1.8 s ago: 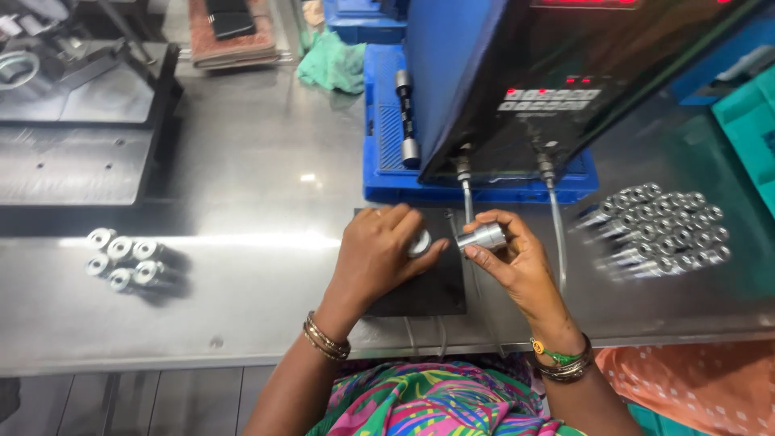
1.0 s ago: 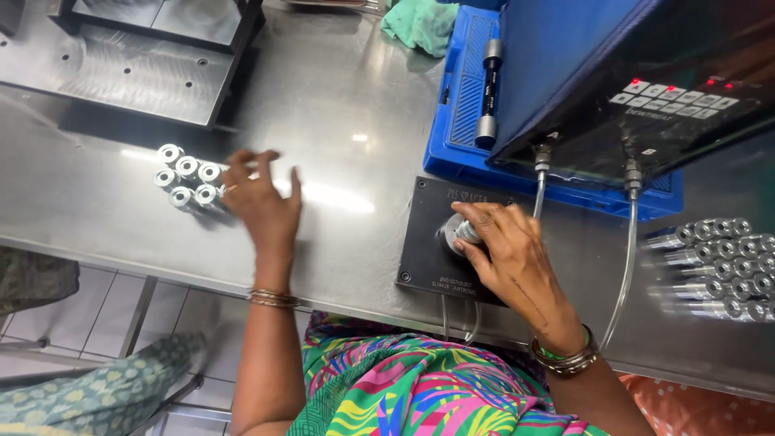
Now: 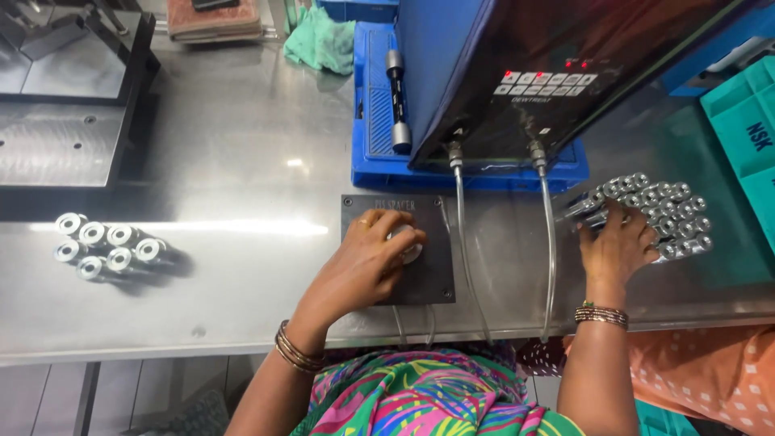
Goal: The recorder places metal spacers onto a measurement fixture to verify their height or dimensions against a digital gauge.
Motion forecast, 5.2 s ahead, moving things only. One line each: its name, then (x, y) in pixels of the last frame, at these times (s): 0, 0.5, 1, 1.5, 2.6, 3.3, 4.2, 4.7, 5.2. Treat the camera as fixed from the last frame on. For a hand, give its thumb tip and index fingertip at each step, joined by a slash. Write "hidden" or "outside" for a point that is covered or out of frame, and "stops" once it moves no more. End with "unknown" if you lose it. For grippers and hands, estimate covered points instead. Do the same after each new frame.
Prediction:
metal spacer: (409, 248) (407, 234) (394, 224) hidden (175, 242) stops
metal spacer: hidden (583, 228) (462, 230) (384, 237) (381, 239) (396, 242) (434, 248) (418, 240) (352, 199)
metal spacer: hidden hidden hidden hidden hidden hidden (622, 256) (628, 252) (476, 240)
metal spacer: hidden hidden hidden hidden hidden hidden hidden (611, 271) (504, 254)
left hand: (400, 264)/(420, 239) (422, 246)/(410, 222) (422, 220)/(390, 207) (240, 234)/(214, 234) (364, 212)/(356, 204) (385, 209)/(386, 199) (439, 254)/(437, 238) (429, 257)/(423, 227) (388, 202)/(359, 194)
right hand: (581, 229)/(610, 201) (567, 232)/(590, 217) (457, 243)/(463, 206) (386, 259)/(374, 223) (381, 257)/(374, 215) (388, 260)/(390, 213) (593, 251)/(661, 235) (612, 246)/(637, 238) (467, 254)/(473, 216)

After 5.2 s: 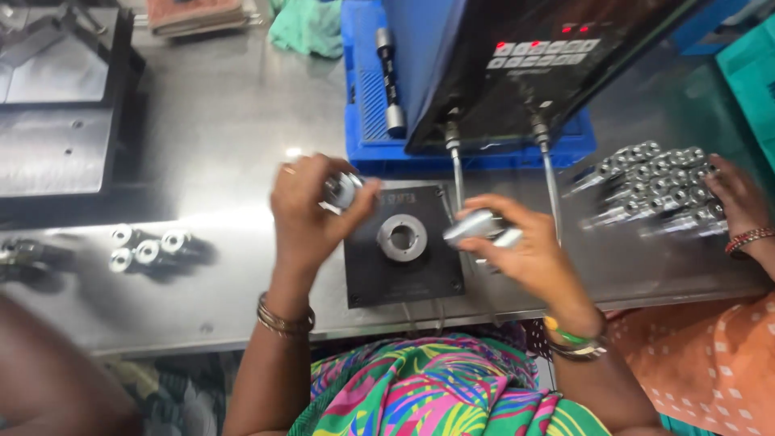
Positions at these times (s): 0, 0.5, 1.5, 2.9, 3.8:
metal spacer: (341, 191) (198, 242) stops
metal spacer: (475, 226) (391, 241) (380, 240) (390, 238) (411, 230)
metal spacer: (504, 240) hidden hidden hidden (498, 217)
left hand: (381, 192)/(351, 186) (224, 235)/(202, 232) (337, 214)/(325, 205) (385, 218)/(372, 200) (427, 238)/(410, 219)
right hand: (466, 242)/(470, 202) (395, 258)/(379, 218) (389, 254)/(362, 220) (396, 272)/(384, 215) (510, 192)/(500, 203)

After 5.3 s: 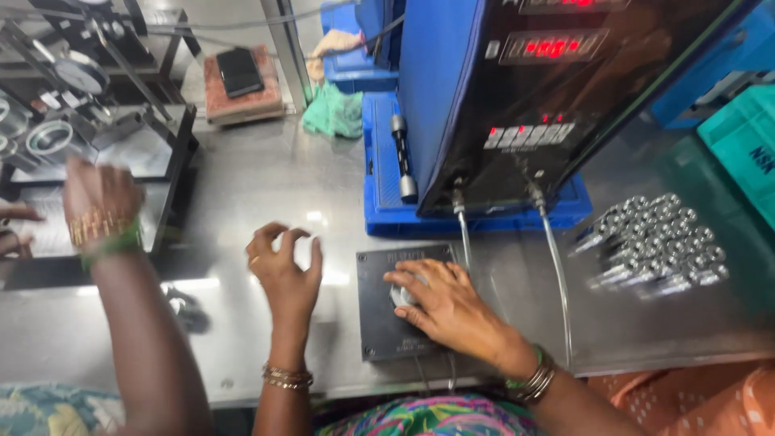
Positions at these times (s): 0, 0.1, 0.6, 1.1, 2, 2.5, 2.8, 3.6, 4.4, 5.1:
metal spacer: (406, 291) (415, 291) (439, 289) (434, 289) (333, 257) (271, 272) (228, 283) stops
metal spacer: hidden hidden hidden (601, 245) (413, 293) (399, 292) (417, 290) (424, 288) (322, 266) (247, 276)
metal spacer: hidden hidden hidden hidden hidden hidden hidden (621, 281) (421, 285) (412, 298)
left hand: (319, 243)/(308, 239) (356, 247)/(342, 240) (436, 305)/(437, 287) (448, 305)/(440, 282) (364, 245)/(335, 253) (292, 255)/(277, 257) (442, 296)/(411, 274) (445, 296)/(418, 280) (343, 263)/(322, 263) (327, 264)/(315, 253)
right hand: (401, 316)/(392, 275) (414, 312)/(406, 266) (588, 257)/(608, 233) (583, 255)/(596, 238) (406, 308)/(404, 275) (397, 315)/(383, 277) (529, 227)/(537, 215) (605, 276)/(631, 268) (403, 304)/(405, 271) (544, 231)/(541, 225)

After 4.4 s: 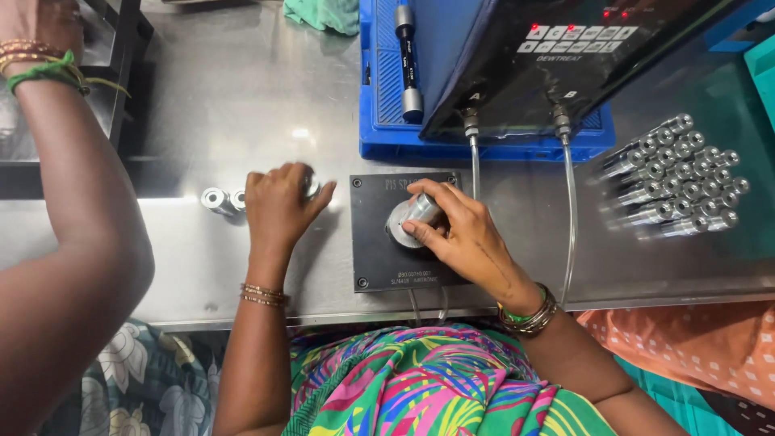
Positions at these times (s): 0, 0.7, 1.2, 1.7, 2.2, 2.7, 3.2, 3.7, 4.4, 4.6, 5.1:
metal spacer: (309, 184) (221, 190) stops
metal spacer: (421, 211) (411, 224) (426, 213) (424, 213) (392, 179) (310, 187) (248, 194) stops
metal spacer: hidden hidden hidden (610, 186) (512, 212) (414, 217) (413, 220) (424, 208) (431, 206) stops
large bunch of metal spacers: (684, 187) (684, 187) (684, 187) (684, 187) (684, 187) (684, 187) (684, 187) (684, 187) (689, 187) (679, 193) (579, 204)
left hand: (334, 182)/(309, 181) (315, 182)/(301, 169) (436, 230)/(433, 212) (450, 227)/(422, 203) (424, 175)/(393, 164) (277, 192)/(268, 183) (410, 179)/(400, 168) (419, 185)/(414, 176) (428, 185)/(425, 188) (431, 184)/(429, 187) (434, 187)/(430, 188)
right hand: (404, 230)/(408, 193) (568, 155)/(565, 148) (591, 178)/(625, 157) (593, 186)/(618, 169) (494, 227)/(503, 189) (406, 237)/(394, 201) (407, 234)/(404, 198) (577, 151)/(583, 131) outside/(746, 141) (757, 139)/(711, 147) (627, 159)/(595, 159)

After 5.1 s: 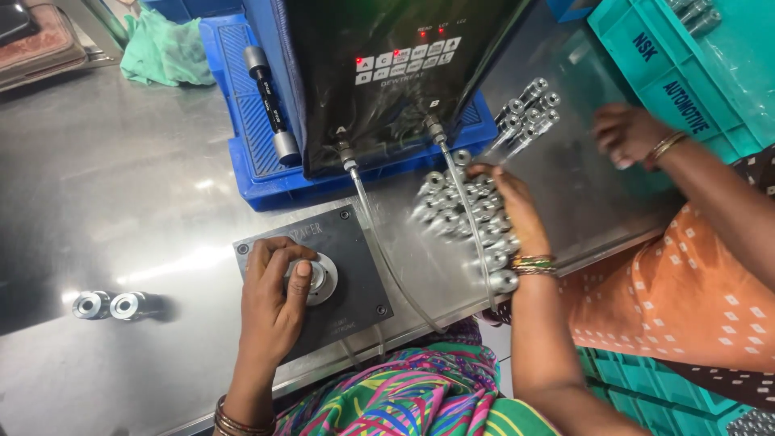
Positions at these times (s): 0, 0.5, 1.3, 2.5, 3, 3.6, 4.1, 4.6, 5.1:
metal spacer: (311, 277) (310, 280) (314, 276) (310, 276) (303, 282) (156, 282) (116, 311) (75, 339) (75, 339)
metal spacer: hidden hidden hidden (503, 238) (516, 217) (303, 298) (275, 309) (289, 299) (296, 293)
metal spacer: hidden hidden hidden hidden (522, 232) (341, 298) (340, 311) (339, 323) (400, 264)
large bunch of metal spacers: (470, 218) (429, 228) stops
small bunch of metal spacers: (527, 114) (527, 114) (515, 181) (477, 202) (477, 202) hidden hidden hidden hidden
left hand: (305, 261)/(309, 256) (305, 264)/(307, 257) (311, 262)/(310, 256) (341, 279)/(310, 253) (336, 282)/(304, 262) (208, 254)/(174, 266) (157, 278)/(123, 279) (233, 286)/(207, 277) (293, 315)/(308, 298)
right hand: (495, 170)/(474, 173) (552, 51)/(546, 58) (503, 145)/(503, 142) (499, 254)/(505, 207) (507, 220)/(523, 202) (317, 316)/(291, 259) (300, 315)/(244, 283) (316, 317)/(271, 277) (408, 218)/(388, 224)

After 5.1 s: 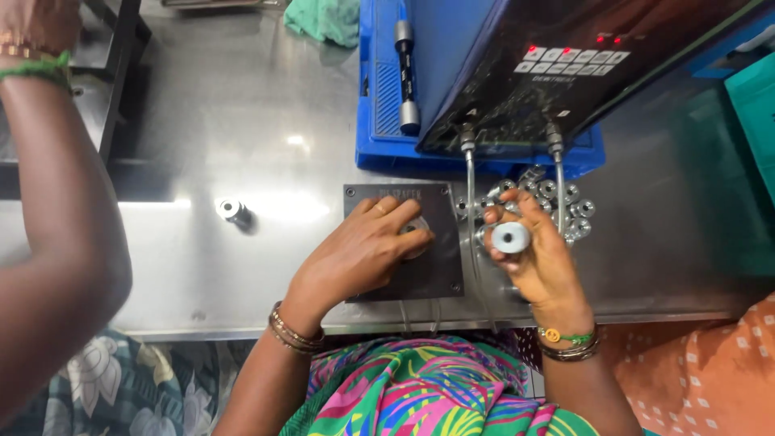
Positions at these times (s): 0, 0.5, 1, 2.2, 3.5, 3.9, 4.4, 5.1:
metal spacer: (414, 233) (411, 232) (391, 200) hidden hidden hidden hidden hidden
metal spacer: (510, 237) (503, 223) (460, 212) (406, 220) (431, 215) (429, 219) (266, 213) (228, 218)
metal spacer: hidden hidden hidden hidden (577, 259) (577, 223) (413, 221) (409, 224)
metal spacer: hidden hidden hidden hidden (582, 285) (594, 256) (446, 239) (499, 230)
left hand: (405, 252)/(425, 240) (431, 244)/(412, 223) (427, 200)/(395, 184) (433, 231)/(405, 203) (441, 240)/(435, 217) (451, 219)/(415, 208) (289, 200)/(263, 214) (432, 235)/(408, 212)
right hand: (533, 196)/(507, 198) (480, 234)/(494, 208) (440, 220)/(446, 201) (527, 242)/(539, 208) (563, 272)/(584, 245) (560, 237)/(595, 204) (410, 243)/(409, 200) (504, 200)/(488, 190)

